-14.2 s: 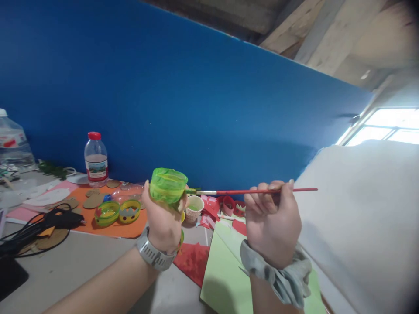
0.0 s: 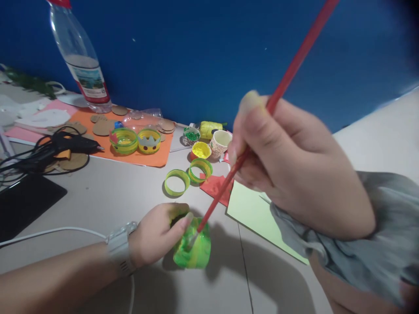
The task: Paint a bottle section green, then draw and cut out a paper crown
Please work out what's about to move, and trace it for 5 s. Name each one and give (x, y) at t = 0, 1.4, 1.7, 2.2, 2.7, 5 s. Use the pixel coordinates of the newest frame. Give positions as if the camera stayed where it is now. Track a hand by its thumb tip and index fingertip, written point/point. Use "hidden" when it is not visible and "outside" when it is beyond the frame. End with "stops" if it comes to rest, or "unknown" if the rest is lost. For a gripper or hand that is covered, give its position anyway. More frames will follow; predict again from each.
green painted bottle section: (193, 246) (192, 264) (191, 277) (194, 275) (194, 278) hidden
red paintbrush: (262, 122) (278, 134) (273, 143) (268, 146) (278, 144) (302, 205)
left hand: (192, 213)/(189, 228) (198, 232)/(185, 243) (195, 259)/(183, 246) (197, 274)/(184, 249) (195, 281)/(185, 253) unknown
right hand: (242, 93)/(245, 146) (279, 93)/(269, 147) (277, 99)/(267, 148) (271, 107)/(270, 151) (271, 113)/(271, 153) (287, 282)/(301, 249)

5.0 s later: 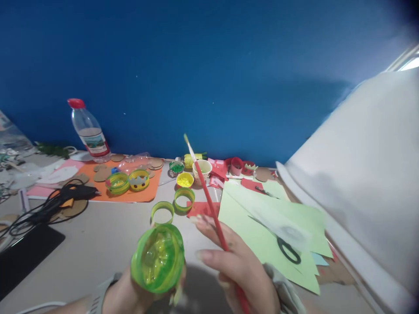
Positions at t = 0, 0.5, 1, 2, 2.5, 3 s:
green painted bottle section: hidden (172, 262) (186, 257) (212, 262) stops
red paintbrush: (215, 222) (196, 239) (216, 251) (283, 240) (300, 239) (291, 236)
right hand: (209, 288)/(195, 253) outside/(166, 229) (191, 290)/(186, 230) (261, 242)/(259, 212) (277, 241)/(273, 214) (268, 239)/(263, 211)

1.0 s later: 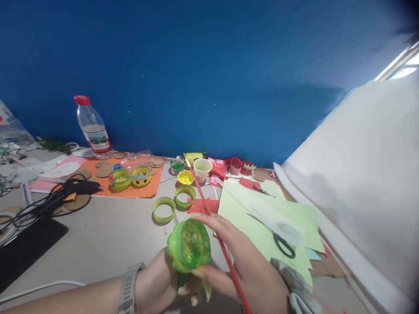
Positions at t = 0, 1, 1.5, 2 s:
green painted bottle section: (189, 245) (213, 251) stops
red paintbrush: (218, 237) (279, 229) (294, 228) (286, 225)
right hand: (195, 271)/(190, 219) (258, 232)/(258, 204) (273, 230)/(270, 207) (265, 229)/(261, 204)

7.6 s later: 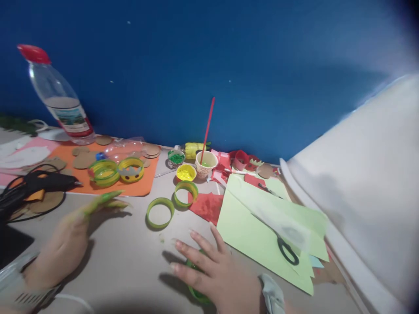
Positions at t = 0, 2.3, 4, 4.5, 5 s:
green painted bottle section: (198, 281) (125, 217) stops
black-handled scissors: (280, 241) (280, 241) (280, 241) (280, 241) (249, 280)
translucent white sheet: (280, 223) (314, 213) (307, 261) stops
black pen: (268, 191) (268, 191) (268, 185) (264, 222) (256, 286)
right hand: outside/(170, 267) (321, 230)/(320, 226) (263, 189)/(263, 181) unknown

